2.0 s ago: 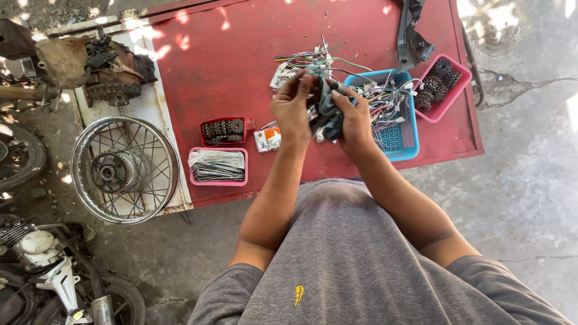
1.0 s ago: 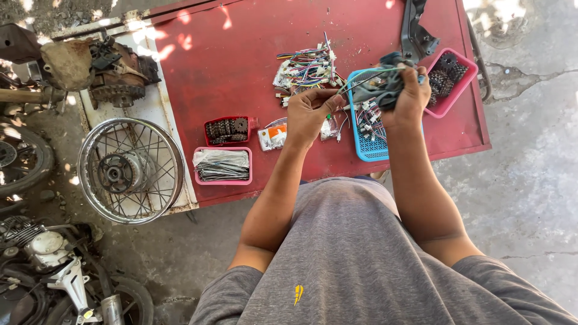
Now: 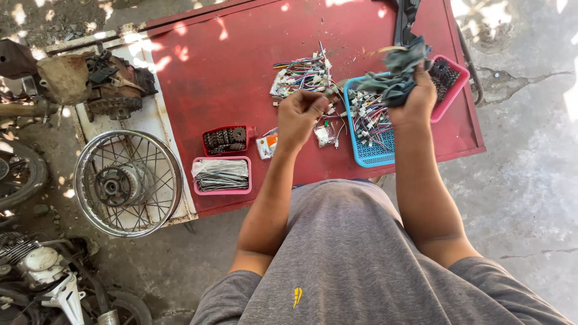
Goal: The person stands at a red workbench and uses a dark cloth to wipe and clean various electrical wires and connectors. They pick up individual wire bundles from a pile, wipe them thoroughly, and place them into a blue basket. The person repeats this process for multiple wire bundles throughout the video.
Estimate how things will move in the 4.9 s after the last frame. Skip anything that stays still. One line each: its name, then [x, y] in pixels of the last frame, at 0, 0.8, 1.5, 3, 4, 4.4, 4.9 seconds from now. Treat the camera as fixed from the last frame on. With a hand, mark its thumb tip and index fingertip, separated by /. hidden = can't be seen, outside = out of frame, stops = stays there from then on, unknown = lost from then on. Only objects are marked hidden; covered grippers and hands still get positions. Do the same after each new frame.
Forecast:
dark gray-blue cloth: [397, 74] [343, 108] [336, 108] [398, 78] [339, 120] [345, 123] [396, 126]
green wire bundle with connector: [348, 84] [349, 75] [345, 69] [313, 87] [299, 109] [305, 115] [379, 92]
left hand: [325, 103]/[322, 98] [336, 98]/[335, 89] [331, 91]/[328, 112] [310, 96]/[312, 119] [323, 105]/[323, 100] [334, 105]/[333, 101] [358, 101]/[365, 100]
right hand: [423, 63]/[411, 58] [345, 89]/[344, 95] [338, 91]/[338, 94] [425, 65]/[409, 62] [339, 106]/[336, 109] [339, 113]/[344, 116] [395, 99]/[395, 90]

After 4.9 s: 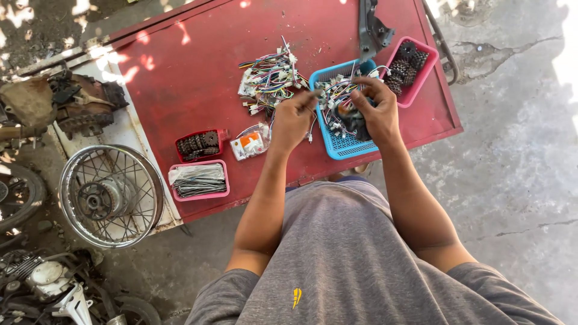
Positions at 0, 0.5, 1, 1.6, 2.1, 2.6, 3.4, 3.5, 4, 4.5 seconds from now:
dark gray-blue cloth: [359, 119] [381, 113] [403, 97] [306, 112] [300, 151] [298, 149] [294, 152] [294, 153] [292, 141] [283, 128]
green wire bundle with connector: [336, 87] [358, 88] hidden hidden hidden hidden hidden hidden hidden hidden
multicolored wire bundle with white connector: hidden hidden hidden hidden hidden hidden [287, 141] [287, 140] [278, 129] [260, 115]
left hand: [315, 98]/[323, 96] [341, 93]/[347, 80] [340, 98]/[342, 97] [307, 119]/[313, 123] [278, 144]/[286, 147] [282, 144]/[285, 144] [291, 149]/[289, 142] [289, 148]/[287, 144] [281, 137]/[282, 130] [262, 117]/[262, 115]
right hand: [353, 92]/[353, 81] [378, 90]/[375, 90] [398, 90]/[407, 91] [300, 118]/[304, 98] [307, 144]/[298, 139] [293, 138]/[293, 135] [291, 147]/[289, 139] [289, 148]/[289, 146] [284, 134]/[285, 130] [273, 113]/[276, 113]

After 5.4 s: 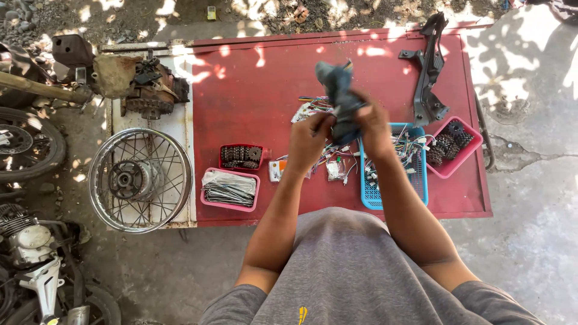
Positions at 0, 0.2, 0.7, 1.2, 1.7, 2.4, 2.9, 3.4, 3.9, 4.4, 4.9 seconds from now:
dark gray-blue cloth: [341, 101] [333, 118] [362, 92] [360, 106] [348, 110] [341, 105] [357, 114] [346, 123] [326, 121] [326, 143] [329, 140]
multicolored wire bundle with white connector: [334, 104] [327, 117] [334, 108] [342, 116] [335, 117] [338, 108] [339, 103] [334, 110] [309, 114] [266, 109] [313, 116]
left hand: [332, 120]/[335, 120] [334, 126]/[337, 134] [328, 116]/[337, 123] [331, 118]/[339, 132] [335, 117]/[336, 140] [329, 109]/[334, 134] [326, 112]/[331, 135] [325, 112]/[327, 119] [304, 107]/[311, 108] [248, 94]/[252, 89] [319, 114]/[319, 107]
right hand: [359, 114]/[352, 93] [335, 113]/[339, 122] [399, 76]/[382, 83] [355, 100]/[363, 110] [349, 104]/[353, 112] [341, 105]/[339, 115] [375, 90]/[367, 87] [337, 111]/[338, 114] [312, 125]/[318, 125] [328, 130]/[330, 125] [320, 123]/[321, 128]

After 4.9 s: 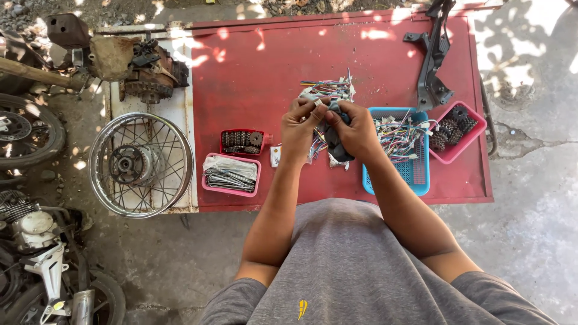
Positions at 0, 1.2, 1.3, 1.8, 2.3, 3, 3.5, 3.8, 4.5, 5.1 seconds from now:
dark gray-blue cloth: [336, 134] [290, 153] [295, 153] [310, 135] [335, 135] [340, 133] [353, 140] [363, 131] [353, 130] [328, 140]
multicolored wire bundle with white connector: [320, 108] [245, 106] [243, 107] [304, 107] [325, 104] [320, 109] [334, 116] [348, 101] [349, 103] [320, 111]
left hand: [326, 106]/[326, 99] [238, 100]/[241, 101] [236, 98]/[238, 99] [306, 117]/[304, 114] [325, 116]/[320, 104] [315, 93]/[319, 92] [330, 97]/[322, 94] [353, 105]/[345, 103] [348, 118]/[347, 114] [323, 108]/[322, 107]
right hand: [327, 116]/[327, 121] [284, 152]/[292, 161] [292, 138]/[292, 140] [316, 113]/[309, 113] [330, 107]/[331, 108] [326, 121]/[333, 126] [342, 131]/[347, 133] [363, 104]/[354, 106] [358, 95]/[351, 102] [324, 117]/[327, 121]

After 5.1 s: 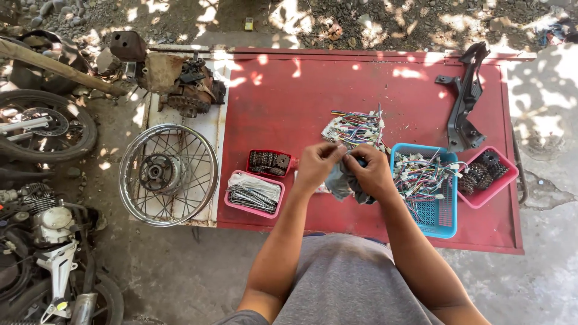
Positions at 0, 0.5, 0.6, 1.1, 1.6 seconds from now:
dark gray-blue cloth: [347, 181] [354, 183] [353, 183] [381, 162] [388, 174]
multicolored wire bundle with white connector: [341, 152] [330, 151] [329, 153] [374, 146] [368, 156]
left hand: [345, 149]/[344, 148] [317, 136]/[325, 137] [313, 136]/[322, 137] [374, 163]/[384, 163] [373, 168]/[373, 151]
right hand: [345, 158]/[347, 162] [341, 166]/[343, 173] [341, 173]/[345, 178] [379, 154]/[379, 147] [382, 157]/[380, 159]

